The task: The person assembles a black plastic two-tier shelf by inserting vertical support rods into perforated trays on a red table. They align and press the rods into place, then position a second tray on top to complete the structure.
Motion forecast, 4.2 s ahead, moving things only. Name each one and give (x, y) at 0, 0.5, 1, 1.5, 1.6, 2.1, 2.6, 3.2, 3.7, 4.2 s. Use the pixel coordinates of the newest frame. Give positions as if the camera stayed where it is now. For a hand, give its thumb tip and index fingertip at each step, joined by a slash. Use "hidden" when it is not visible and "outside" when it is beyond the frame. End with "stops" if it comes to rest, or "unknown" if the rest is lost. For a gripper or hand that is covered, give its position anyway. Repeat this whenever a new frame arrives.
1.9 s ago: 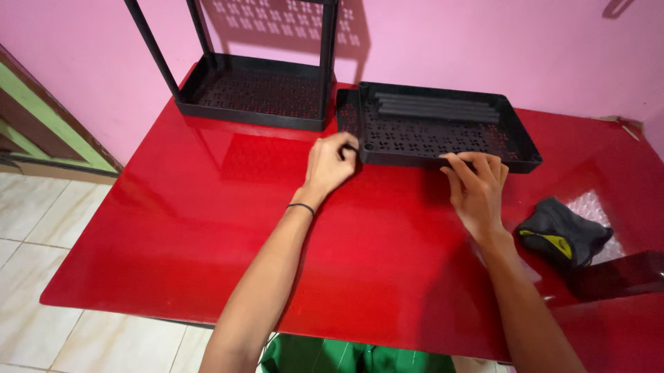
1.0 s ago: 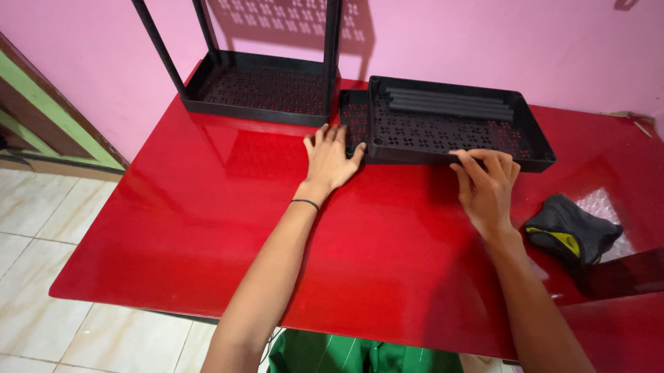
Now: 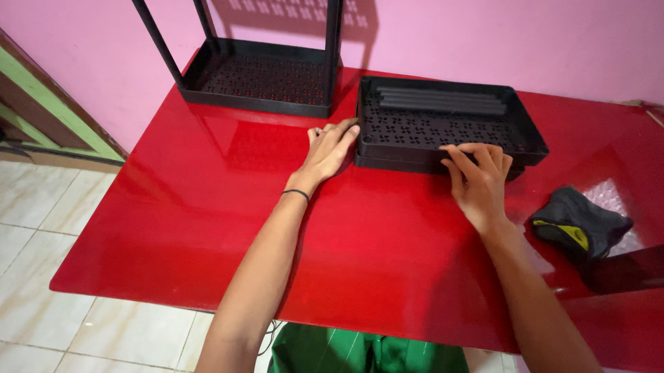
black perforated tray holding rods: (446, 120) (442, 122) (442, 122) (440, 120) (440, 120) (435, 115) (435, 112) (432, 106) (431, 98) (427, 95)
black perforated tray: (415, 166) (416, 165) (417, 166) (419, 166) (423, 167) (427, 159) (427, 156) (424, 149) (422, 139) (418, 137)
left hand: (354, 129)/(356, 121) (356, 128)/(355, 125) (362, 128)/(358, 126) (365, 137)/(354, 148) (369, 162)/(351, 160) (362, 153)/(356, 142) (355, 145)/(352, 136) (352, 134)/(341, 126) (358, 140)/(347, 136) (361, 141)/(354, 132)
right hand: (446, 160)/(446, 149) (440, 163)/(439, 152) (440, 163)/(438, 152) (444, 165)/(444, 147) (458, 163)/(462, 141) (490, 161)/(532, 136) (503, 161)/(505, 146) (500, 161)/(513, 158) (477, 165)/(491, 149) (459, 169)/(466, 144)

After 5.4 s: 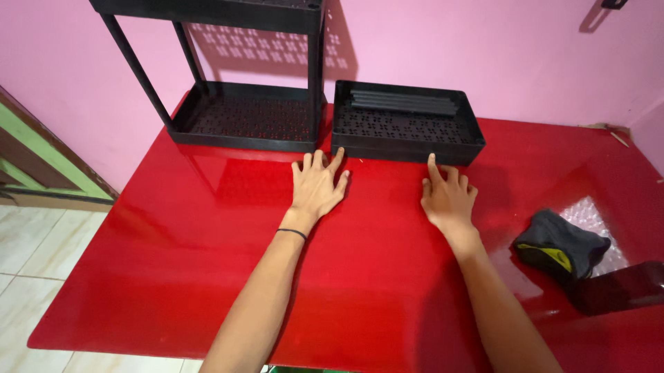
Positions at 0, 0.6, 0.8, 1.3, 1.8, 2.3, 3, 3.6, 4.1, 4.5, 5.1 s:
black perforated tray holding rods: (405, 119) (402, 119) (403, 119) (404, 118) (402, 120) (401, 137) stops
black perforated tray: (400, 156) (399, 155) (400, 155) (399, 155) (399, 157) (447, 175) stops
black two-tier plastic shelf: (243, 70) (243, 70) (243, 70) (243, 70) (243, 70) (243, 70) (243, 70) (229, 69) (230, 89) (219, 110) (223, 126)
left hand: (346, 173)/(340, 148) (347, 180)/(338, 145) (349, 177)/(338, 144) (351, 177)/(339, 143) (352, 175)/(334, 145) (347, 175)/(333, 147) (290, 171)/(274, 134) (291, 170)/(277, 153) (292, 179)/(285, 176) (300, 213)/(290, 202) (349, 123)/(363, 66)
right hand: (425, 183)/(432, 158) (429, 182)/(437, 154) (428, 182)/(438, 156) (426, 183)/(437, 156) (426, 179)/(444, 155) (424, 178)/(441, 156) (400, 179)/(404, 159) (369, 195)/(366, 177) (368, 192)/(365, 172) (376, 128)/(346, 112) (366, 109)/(333, 132)

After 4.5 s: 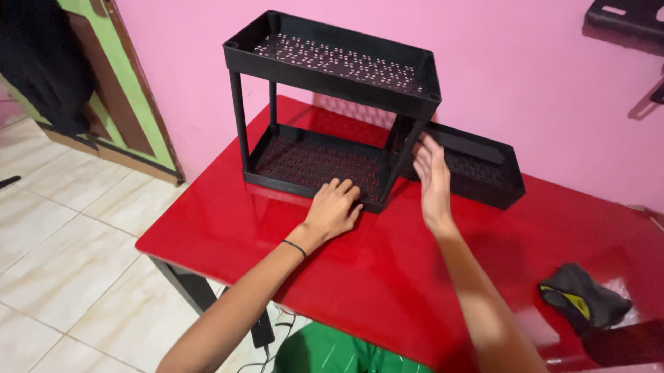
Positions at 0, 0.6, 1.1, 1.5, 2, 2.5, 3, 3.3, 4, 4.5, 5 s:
black two-tier plastic shelf: (328, 114) (335, 125) (346, 145) (349, 138) (353, 132) stops
left hand: (361, 207)/(355, 197) (432, 141)/(454, 105) (443, 163)/(467, 136) (454, 165)/(469, 134) (438, 149)/(477, 108) (429, 150)/(428, 118) (418, 143)/(428, 126) (420, 139)/(426, 126) (427, 138)/(429, 128) (417, 135)/(428, 128) (419, 135)/(425, 130)
right hand: (444, 152)/(420, 137) (443, 135)/(410, 148) (455, 162)/(425, 171) (465, 155)/(451, 130) (464, 151)/(447, 139) (466, 152)/(439, 157) (467, 155)/(442, 161) (468, 156)/(442, 165) (466, 156)/(442, 154) (455, 153)/(445, 152) (455, 153)/(443, 153)

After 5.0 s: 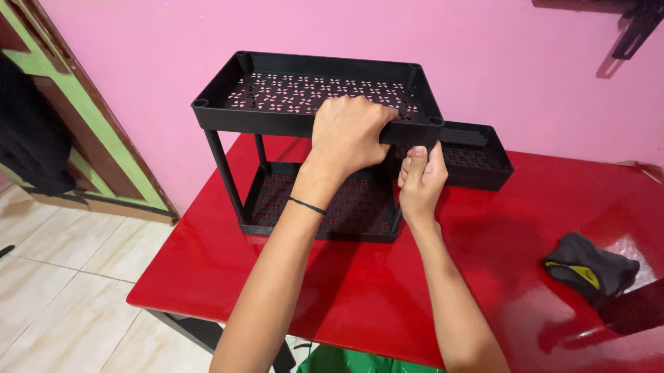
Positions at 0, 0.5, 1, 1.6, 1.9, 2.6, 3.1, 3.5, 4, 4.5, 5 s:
left hand: (381, 134)/(386, 128) (380, 133)/(391, 124) (386, 137)/(386, 124) (388, 135)/(384, 124) (383, 134)/(389, 122) (383, 132)/(389, 122) (383, 133)/(389, 121) (382, 135)/(391, 120) (384, 133)/(387, 122) (380, 143)/(389, 116) (385, 149)/(386, 126)
right hand: (421, 145)/(411, 147) (421, 144)/(410, 151) (420, 143)/(408, 143) (424, 149)/(409, 136) (426, 143)/(409, 136) (425, 143)/(409, 146) (421, 143)/(407, 149) (421, 143)/(407, 148) (429, 144)/(409, 141) (432, 142)/(408, 151) (412, 149)/(390, 159)

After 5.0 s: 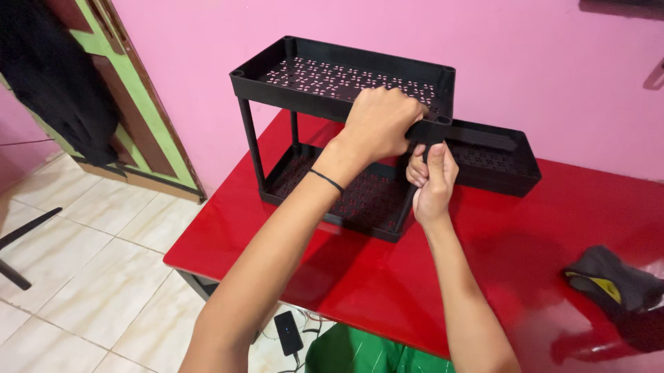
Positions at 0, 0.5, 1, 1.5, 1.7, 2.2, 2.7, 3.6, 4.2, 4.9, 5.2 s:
black two-tier plastic shelf: (340, 137) (342, 137) (342, 137) (341, 139) (341, 138) (341, 139) (341, 142) (340, 140) (344, 145) (370, 142) (377, 139)
left hand: (416, 144)/(419, 121) (420, 149)/(421, 119) (419, 142)/(420, 123) (415, 143)/(418, 122) (417, 143)/(420, 120) (414, 146)/(419, 121) (412, 137)/(416, 119) (416, 139)/(417, 121) (391, 146)/(412, 128) (353, 137)/(362, 93) (332, 115)/(347, 78)
right hand: (444, 146)/(420, 155) (443, 147)/(419, 154) (438, 147)/(418, 153) (439, 147)/(420, 161) (438, 148)/(419, 157) (443, 146)/(420, 155) (446, 145)/(423, 164) (447, 152)/(419, 157) (448, 131)/(465, 106) (440, 150)/(436, 149) (433, 153)/(431, 152)

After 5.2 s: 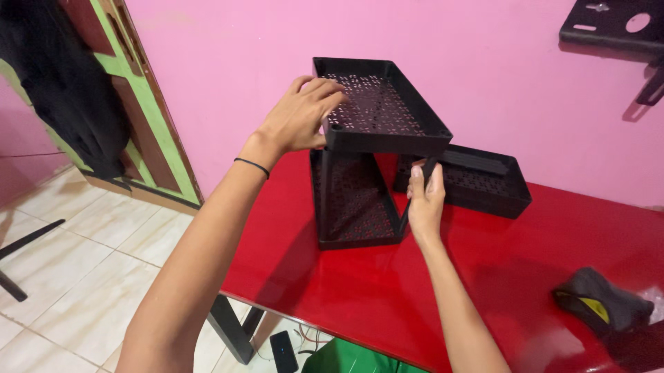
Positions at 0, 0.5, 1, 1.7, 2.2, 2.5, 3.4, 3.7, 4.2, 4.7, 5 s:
left hand: (328, 130)/(343, 99) (392, 154)/(397, 122) (392, 154)/(401, 143) (387, 160)/(395, 148) (389, 157)/(395, 147) (389, 157)/(395, 148) (388, 162)/(391, 146) (385, 159)/(391, 146) (388, 168)/(390, 147) (385, 159)/(394, 147) (386, 160)/(393, 147)
right hand: (416, 167)/(415, 167) (411, 177)/(410, 175) (411, 175)/(410, 168) (436, 164)/(416, 163) (437, 160)/(417, 167) (437, 160)/(417, 169) (419, 160)/(413, 156) (422, 162)/(411, 166) (423, 161)/(415, 152) (426, 163)/(415, 170) (426, 163)/(415, 170)

